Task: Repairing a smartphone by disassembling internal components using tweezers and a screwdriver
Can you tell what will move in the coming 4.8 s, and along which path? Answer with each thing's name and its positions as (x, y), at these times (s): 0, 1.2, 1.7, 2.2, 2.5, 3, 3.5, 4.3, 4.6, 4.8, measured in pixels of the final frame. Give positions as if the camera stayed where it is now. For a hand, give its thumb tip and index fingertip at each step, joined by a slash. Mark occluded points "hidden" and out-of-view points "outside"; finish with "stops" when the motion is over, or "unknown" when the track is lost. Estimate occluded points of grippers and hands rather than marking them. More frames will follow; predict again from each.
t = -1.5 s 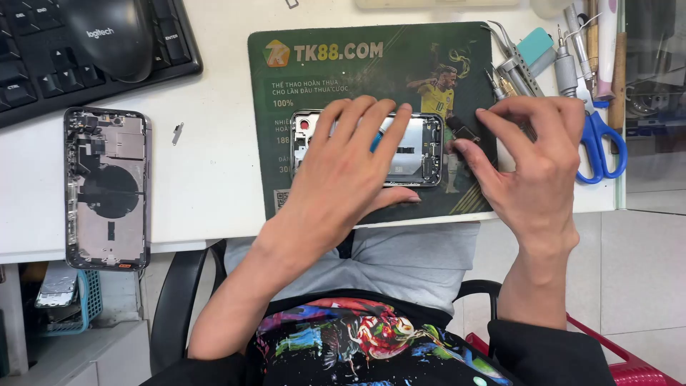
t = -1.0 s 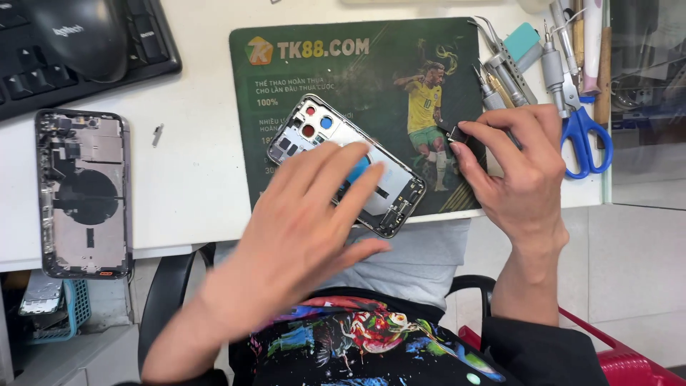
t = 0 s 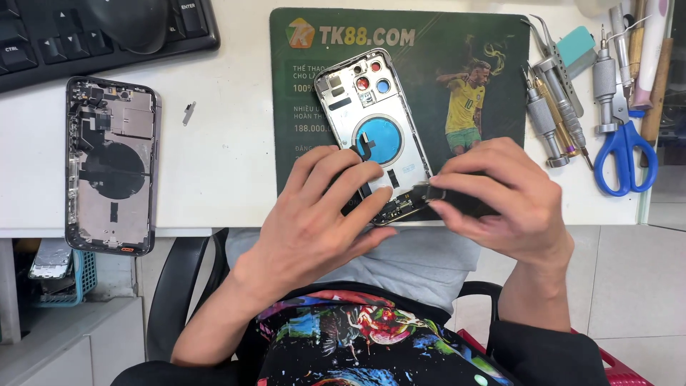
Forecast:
small black speaker module: (429, 192) (401, 203) (401, 206) (403, 205) (403, 206) (404, 204) (401, 206) stops
left hand: (402, 226)/(383, 189) (396, 223)/(381, 199) (389, 206)/(381, 201) (388, 202)/(385, 199) (389, 203)/(386, 202) (387, 200)/(386, 198) (384, 203)/(386, 195) (393, 208)/(392, 199) (393, 205)/(391, 206) (390, 208)/(395, 206)
right hand: (427, 198)/(437, 180) (412, 208)/(397, 192) (412, 202)/(395, 191) (413, 196)/(402, 196) (414, 200)/(405, 196) (418, 204)/(408, 188) (413, 195)/(403, 191) (408, 205)/(406, 198) (408, 204)/(403, 197) (405, 206)/(405, 205)

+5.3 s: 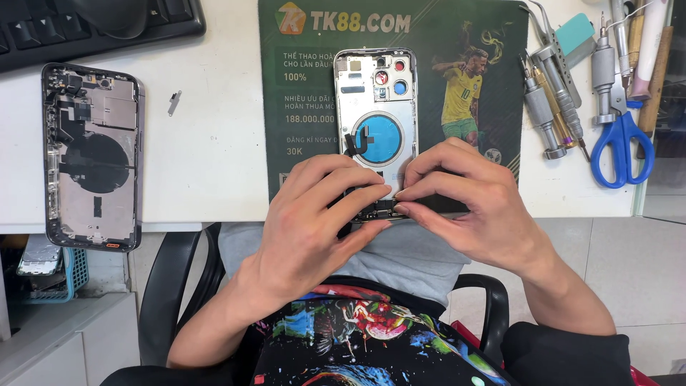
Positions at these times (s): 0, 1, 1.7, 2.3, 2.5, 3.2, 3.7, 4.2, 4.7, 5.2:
left hand: (391, 217)/(384, 189) (393, 209)/(390, 205) (383, 207)/(391, 207) (382, 208)/(391, 205) (391, 210)/(392, 203) (394, 209)/(389, 205) (377, 212)/(393, 205) (375, 210)/(392, 206) (392, 205)/(383, 214) (391, 203)/(387, 208)
right hand: (396, 203)/(404, 200) (405, 199)/(403, 200) (418, 195)/(409, 196) (425, 196)/(420, 190) (405, 217)/(410, 193) (407, 215)/(408, 209) (407, 214)/(409, 209) (444, 193)/(439, 188) (445, 193)/(437, 192) (457, 193)/(455, 190)

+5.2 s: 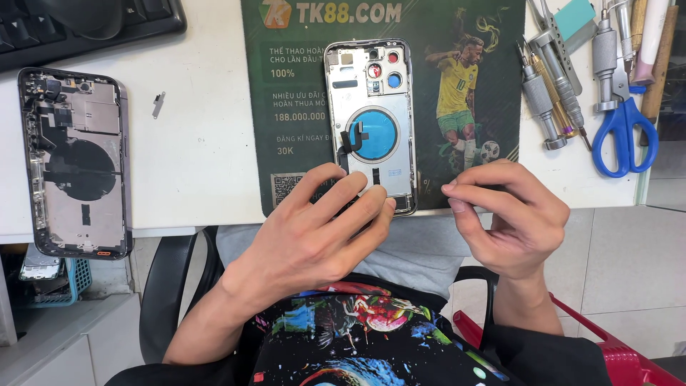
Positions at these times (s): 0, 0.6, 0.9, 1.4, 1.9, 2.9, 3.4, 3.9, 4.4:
small black speaker module: (400, 202) (400, 203) (400, 197) (396, 200) (395, 199) (398, 199) (437, 226) (427, 259) (426, 258)
left hand: (385, 203)/(381, 208) (372, 197)/(387, 206) (370, 199)/(389, 200) (368, 201)/(386, 196) (382, 212)/(385, 193) (387, 216)/(380, 187) (393, 229)/(381, 188) (411, 263)/(415, 265) (407, 260)/(412, 260)
right hand: (454, 189)/(452, 186) (544, 117)/(538, 109) (415, 193)/(405, 185) (399, 194)/(396, 186) (397, 196)/(397, 189) (404, 205)/(398, 181) (448, 223)/(454, 206) (439, 263)/(438, 273) (432, 252)/(447, 253)

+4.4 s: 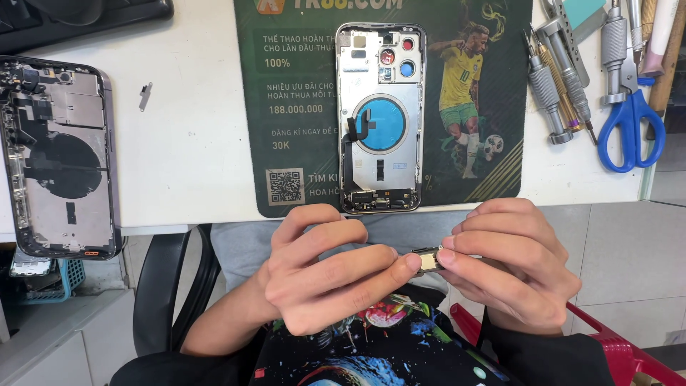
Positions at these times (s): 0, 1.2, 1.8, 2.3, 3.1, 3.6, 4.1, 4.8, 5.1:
silver phone housing with blue disc: (381, 119) (381, 119) (381, 119) (381, 119) (380, 117) (401, 96) (414, 109) (425, 117) (432, 121)
small black speaker module: (427, 261) (425, 257) (420, 263) (490, 169) (483, 135) stops
left hand: (407, 262)/(412, 261) (397, 262)/(412, 253) (409, 269)/(407, 256) (403, 224)/(390, 181) (361, 167)/(335, 136) (344, 181)/(326, 121) (350, 203)/(326, 140) (356, 213)/(331, 149) (356, 221)/(325, 158)
right hand: (432, 252)/(447, 253) (438, 254)/(439, 253) (428, 264)/(430, 260) (482, 176)/(509, 160) (416, 166)/(421, 155) (441, 179)/(469, 136) (466, 209)/(493, 163) (481, 222)/(505, 176) (482, 224)/(507, 181)

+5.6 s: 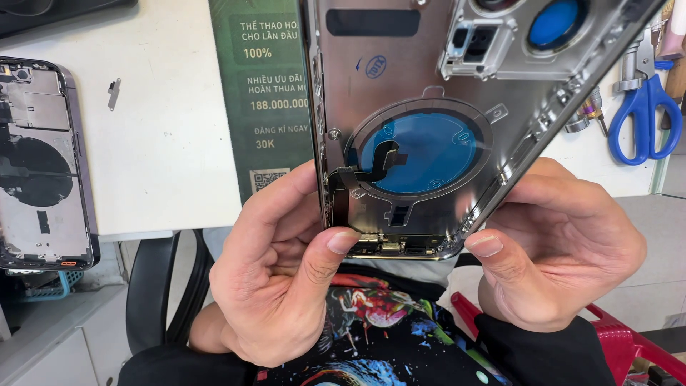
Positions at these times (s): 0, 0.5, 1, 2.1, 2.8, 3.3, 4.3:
silver phone housing with blue disc: (427, 129) (409, 116) (325, 101) (320, 104) (347, 107) (349, 120) (376, 112)
dark purple phone housing with black coil: (30, 163) (30, 163) (30, 163) (30, 163) (30, 163) (30, 163) (31, 183)
curved metal tweezers: (578, 26) (578, 26) (578, 26) (569, 7) (423, 185) (432, 177) (440, 141)
left hand: (343, 234)/(310, 169) (337, 219)/(305, 157) (315, 186)/(283, 113) (355, 191)/(271, 70) (353, 182)/(278, 81) (360, 197)/(292, 83) (97, 199)/outside
right hand: (480, 230)/(512, 187) (458, 207)/(487, 164) (620, 107)/(633, 90) (580, 14)/outside (431, 178)/(426, 163) (441, 159)/(442, 153) (425, 133)/(430, 101)

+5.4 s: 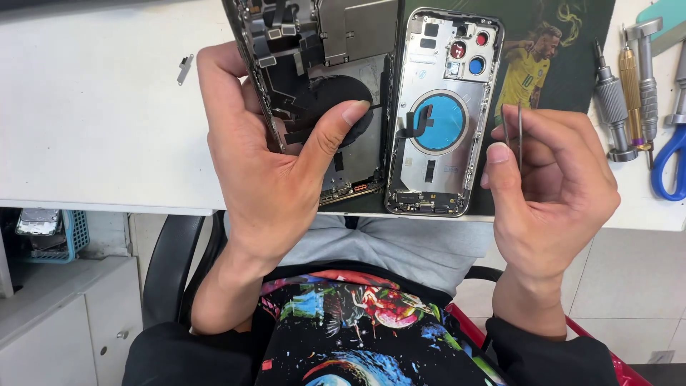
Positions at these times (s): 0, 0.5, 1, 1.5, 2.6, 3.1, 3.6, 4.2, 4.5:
dark purple phone housing with black coil: (327, 94) (327, 94) (327, 100) (326, 109) (320, 97) stops
curved metal tweezers: (513, 150) (520, 171) (509, 209) (514, 213) (439, 213) (417, 217) stops
left hand: (358, 100)/(276, 60) (358, 105)/(272, 61) (357, 108)/(266, 73) (362, 132)/(262, 99) (355, 105)/(265, 73) (353, 105)/(265, 74) (351, 112)/(263, 83) stops
right hand: (500, 137)/(515, 118) (514, 157)/(527, 145) (494, 196)/(503, 194) (502, 204)/(495, 208) (431, 201)/(417, 202) (414, 208)/(395, 203) (421, 206)/(390, 200) (417, 207)/(392, 201) (416, 215)/(387, 203)

